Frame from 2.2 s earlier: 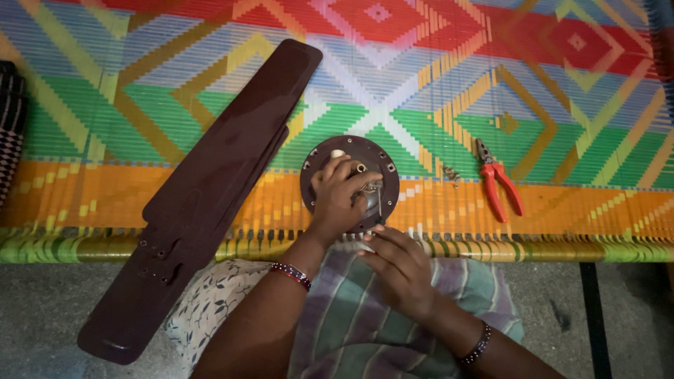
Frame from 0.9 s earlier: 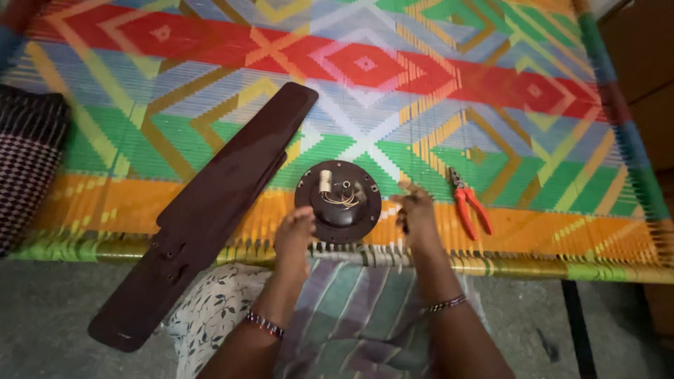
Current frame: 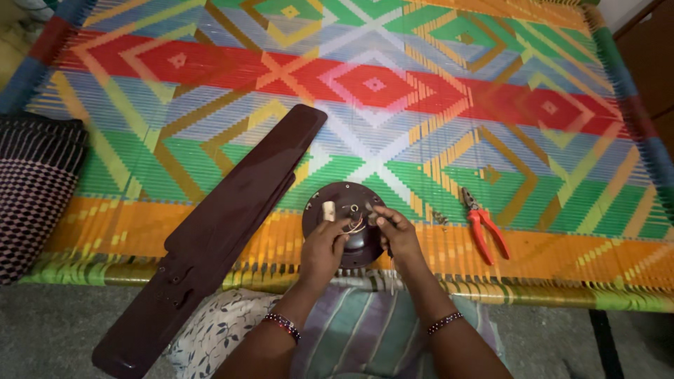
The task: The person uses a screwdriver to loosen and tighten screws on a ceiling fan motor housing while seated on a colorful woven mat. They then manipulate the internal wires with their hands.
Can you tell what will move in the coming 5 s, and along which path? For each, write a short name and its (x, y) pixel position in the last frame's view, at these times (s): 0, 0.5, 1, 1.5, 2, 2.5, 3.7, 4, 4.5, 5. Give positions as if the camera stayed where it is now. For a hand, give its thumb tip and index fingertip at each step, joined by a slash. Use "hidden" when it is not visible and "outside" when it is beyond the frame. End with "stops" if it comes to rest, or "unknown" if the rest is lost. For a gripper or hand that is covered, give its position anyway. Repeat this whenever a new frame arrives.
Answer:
white cylindrical capacitor with wires: (329, 212) (331, 207) (332, 211) (333, 211) (332, 212) (326, 222) (326, 234) (324, 233) (325, 222) (325, 220)
thin screwdriver: (389, 256) (395, 258) (396, 255) (397, 257) (405, 256) hidden (380, 282) (378, 278) (373, 271) (377, 270)
small metal bracket: (372, 213) (375, 215) (384, 225) (379, 224) (388, 233) stops
left hand: (346, 235)/(347, 221) (346, 237)/(351, 229) (341, 245)/(353, 235) (341, 246)/(352, 239) (341, 247)/(351, 248) (319, 227)/(330, 223) (330, 234)/(318, 223) (325, 234)/(319, 223) (325, 224)/(323, 212) (325, 222)/(323, 214)
right hand: (378, 220)/(375, 210) (386, 220)/(382, 212) (389, 226)/(391, 214) (382, 232)/(384, 220) (394, 223)/(394, 220) (393, 226)/(397, 216) (351, 248)/(349, 249) (348, 254)/(351, 256) (355, 239)/(352, 242) (364, 240)/(362, 242)

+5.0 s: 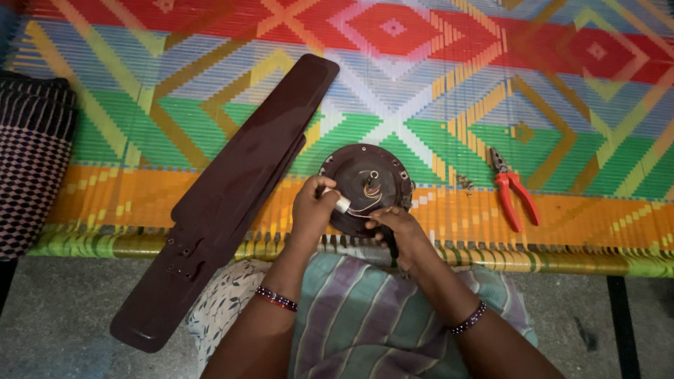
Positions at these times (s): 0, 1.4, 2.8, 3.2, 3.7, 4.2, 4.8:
left hand: (336, 194)/(334, 187) (372, 212)/(363, 209) (353, 203)/(354, 202) (351, 200)/(356, 195) (350, 204)/(361, 202) (358, 199)/(363, 194) (364, 202)/(364, 201)
right hand: (378, 214)/(376, 215) (376, 209)/(373, 210) (370, 208)/(367, 202) (376, 203)/(377, 199) (374, 197)/(374, 199) (377, 199)/(374, 201) (377, 205)/(377, 199)

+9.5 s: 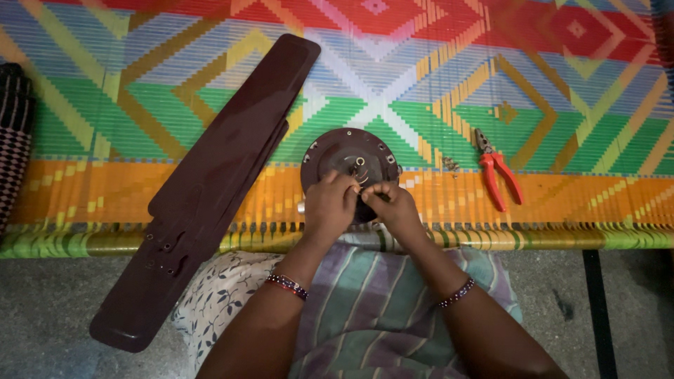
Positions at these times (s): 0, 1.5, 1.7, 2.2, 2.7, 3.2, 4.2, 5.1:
white cylindrical capacitor with wires: (302, 207) (323, 209) (324, 211) (331, 221) (338, 230) (335, 226) (334, 211) hidden
left hand: (355, 186)/(353, 186) (317, 169)/(319, 162) (333, 201)/(329, 191) (349, 215)/(347, 207) (354, 209)/(357, 212) (352, 202)/(354, 209) (331, 181)/(335, 181) (340, 179)/(347, 173)
right hand: (366, 196)/(366, 196) (375, 194)/(379, 192) (374, 195)/(377, 194) (362, 201)/(363, 202) (372, 189)/(363, 187) (367, 204)/(363, 197) (372, 200)/(373, 199) (362, 215)/(362, 211)

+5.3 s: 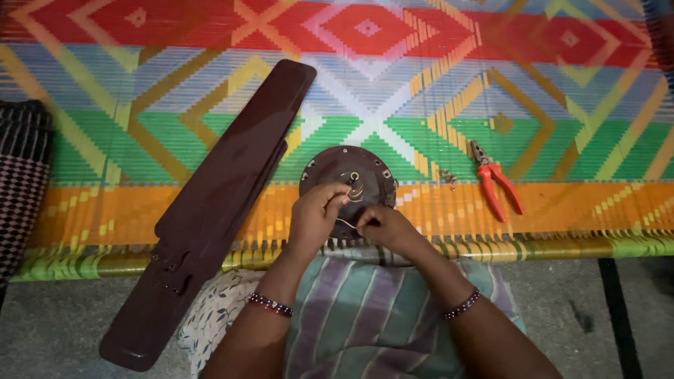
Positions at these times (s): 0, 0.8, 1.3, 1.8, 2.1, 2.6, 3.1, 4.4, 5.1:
left hand: (343, 196)/(345, 187) (350, 201)/(351, 200) (354, 200)/(350, 193) (355, 203)/(351, 196) (354, 203)/(350, 195) (351, 201)/(349, 194) (354, 203)/(353, 195) stops
right hand: (363, 231)/(362, 229) (371, 210)/(367, 204) (353, 244)/(353, 243) (374, 201)/(372, 197) (368, 195)/(361, 190) (362, 202)/(358, 200) (362, 204)/(364, 202) (359, 208)/(361, 198) (370, 197)/(364, 204)

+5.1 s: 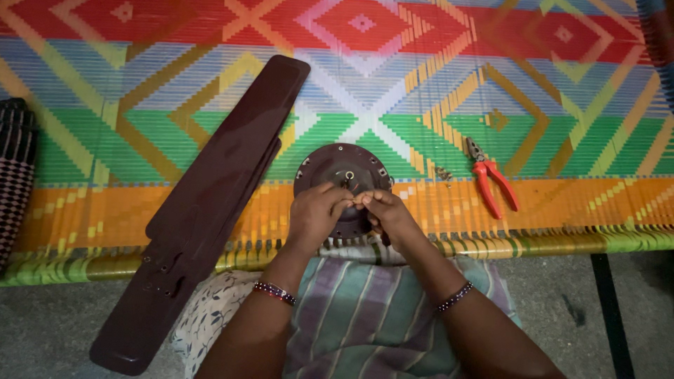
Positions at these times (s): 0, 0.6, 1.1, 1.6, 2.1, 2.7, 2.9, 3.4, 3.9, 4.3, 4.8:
white cylindrical capacitor with wires: hidden hidden hidden hidden hidden hidden (314, 216) (314, 216) (311, 206) (311, 186) (311, 183)
left hand: (351, 202)/(349, 197) (350, 201)/(351, 198) (350, 199)/(349, 196) (353, 201)/(350, 198) (348, 197)/(350, 195) (349, 201)/(349, 195) (310, 175)/(317, 164) (310, 199)/(293, 187) (310, 193)/(287, 187) (313, 180)/(294, 163) (318, 181)/(306, 164)

